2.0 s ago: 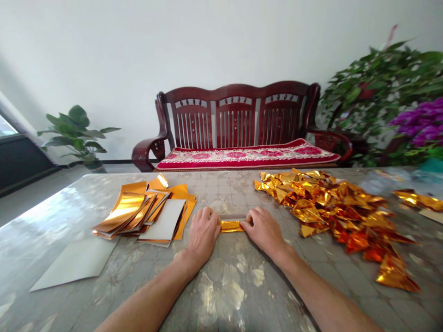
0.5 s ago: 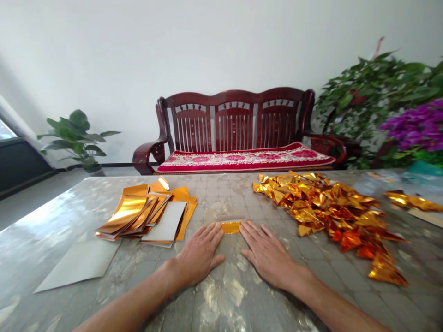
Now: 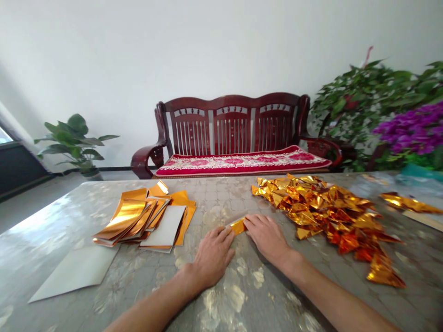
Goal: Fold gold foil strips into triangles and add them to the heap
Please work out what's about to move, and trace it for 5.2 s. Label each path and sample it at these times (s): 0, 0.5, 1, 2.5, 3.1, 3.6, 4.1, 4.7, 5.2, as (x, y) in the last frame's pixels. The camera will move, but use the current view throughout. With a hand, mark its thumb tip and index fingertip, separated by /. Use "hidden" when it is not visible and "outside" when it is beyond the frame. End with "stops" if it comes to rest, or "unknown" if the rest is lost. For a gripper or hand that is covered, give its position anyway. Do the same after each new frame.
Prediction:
gold foil strip with white backing: (237, 226) (237, 225) (237, 224) (230, 224) (230, 224) (230, 224) (230, 225) (229, 228) (228, 228)
left hand: (235, 249)/(238, 234) (223, 234)/(233, 226) (226, 232)/(233, 224) (219, 232)/(223, 231) (217, 234)/(223, 233) (222, 233)/(224, 235) (218, 236)/(224, 235) stops
right hand: (250, 229)/(245, 224) (241, 231)/(241, 235) (241, 229)/(242, 234) (234, 224)/(236, 229) (233, 226)/(235, 230) (230, 228)/(232, 232) (230, 230)/(232, 232) (229, 232)/(232, 234) (230, 232)/(233, 236)

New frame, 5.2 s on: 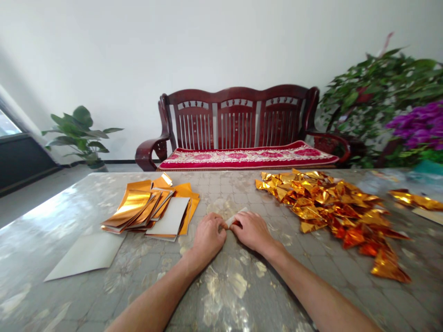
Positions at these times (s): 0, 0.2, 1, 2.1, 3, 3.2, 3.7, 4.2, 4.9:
gold foil strip with white backing: (231, 220) (232, 220) (236, 220) (236, 222) (235, 222) (236, 222) (239, 220) (240, 220) (242, 226)
left hand: (220, 230)/(227, 229) (226, 227)/(226, 230) (227, 227)/(226, 230) (228, 225)/(227, 229) (226, 226)/(225, 229) (228, 227)/(229, 223) (233, 234)/(240, 232) (243, 248)/(244, 240) (246, 242)/(245, 243)
right hand: (234, 224)/(236, 228) (234, 224)/(236, 228) (240, 222)/(243, 230) (242, 222)/(243, 227) (243, 223)/(243, 226) (243, 223)/(243, 225) (243, 220)/(243, 223) (245, 216)/(246, 216) (247, 217)/(248, 215)

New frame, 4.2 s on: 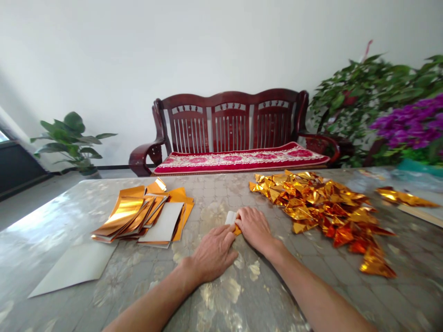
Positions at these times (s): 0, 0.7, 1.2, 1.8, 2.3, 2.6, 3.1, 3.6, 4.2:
gold foil strip with white backing: (233, 223) (236, 230) (237, 232) (236, 235) (235, 242) (234, 242) (234, 242) (229, 227) (229, 228)
left hand: (236, 252)/(237, 244) (240, 245)/(239, 247) (240, 249)/(240, 247) (236, 245)/(238, 239) (223, 232)/(231, 227) (222, 231)/(231, 226) (224, 230)/(227, 222) (224, 225)/(227, 227) (223, 227)/(225, 230)
right hand: (238, 219)/(240, 219) (240, 220)/(242, 218) (239, 221)/(240, 223) (239, 225)/(238, 226) (237, 225)/(237, 227) (237, 226)/(235, 230) (237, 226)/(235, 229) (235, 224)/(235, 228) (238, 229)/(235, 230)

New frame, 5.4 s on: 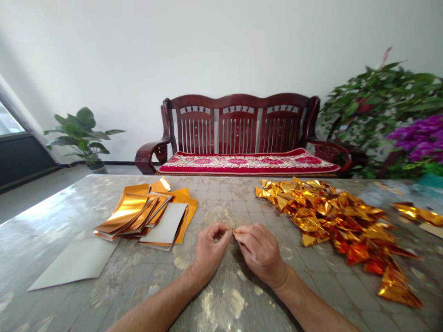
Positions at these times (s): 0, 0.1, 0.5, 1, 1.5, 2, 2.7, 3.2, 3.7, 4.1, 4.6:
gold foil strip with white backing: (234, 232) (233, 232) (234, 228) (243, 240) (235, 244) (233, 236) (229, 236) (226, 232) stops
left hand: (230, 232)/(231, 237) (230, 232)/(232, 236) (229, 227)/(231, 234) (236, 233)/(242, 225) (227, 237)/(232, 229) (225, 243)/(225, 247) (225, 252)/(231, 252) (231, 249)/(228, 252) (232, 247)/(233, 248) stops
right hand: (242, 237)/(235, 239) (241, 236)/(236, 239) (242, 233)/(235, 236) (244, 220)/(245, 221) (241, 231)/(238, 225) (243, 227)/(238, 231) (246, 237)/(235, 236) (241, 240)/(236, 237) (244, 244)/(238, 241) (240, 238)/(238, 238) (241, 241)/(237, 239)

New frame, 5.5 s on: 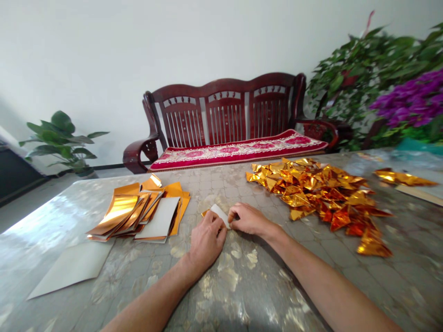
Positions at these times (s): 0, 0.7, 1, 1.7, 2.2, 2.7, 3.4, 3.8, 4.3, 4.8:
left hand: (223, 227)/(225, 230) (222, 226)/(221, 231) (221, 226)/(221, 232) (221, 227)/(220, 232) (221, 227)/(220, 231) (222, 227)/(220, 230) (218, 231)/(221, 223) (216, 230)/(218, 219) (210, 229)/(216, 216) (214, 223)/(213, 223)
right hand: (234, 225)/(230, 223) (234, 225)/(230, 222) (235, 224)/(230, 222) (234, 225)/(230, 221) (235, 224)/(230, 222) (230, 225)/(230, 224) (231, 225)/(226, 226) (227, 229)/(225, 227) (225, 225)/(226, 227) (225, 223)/(226, 225)

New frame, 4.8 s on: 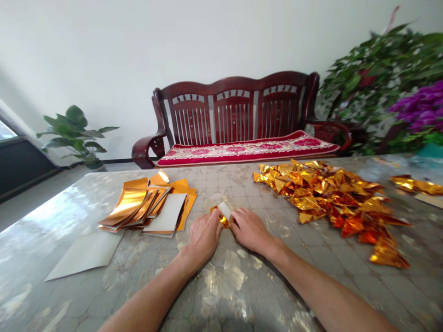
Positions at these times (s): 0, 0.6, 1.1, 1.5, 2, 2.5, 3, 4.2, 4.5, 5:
left hand: (221, 222)/(219, 221) (222, 225)/(224, 228) (198, 219)/(205, 217) (210, 219)/(217, 215) (217, 220)/(219, 219) (216, 220)/(219, 214) (220, 226)/(220, 229) (209, 233)/(216, 223) (213, 229)/(218, 229) (210, 229)/(217, 228)

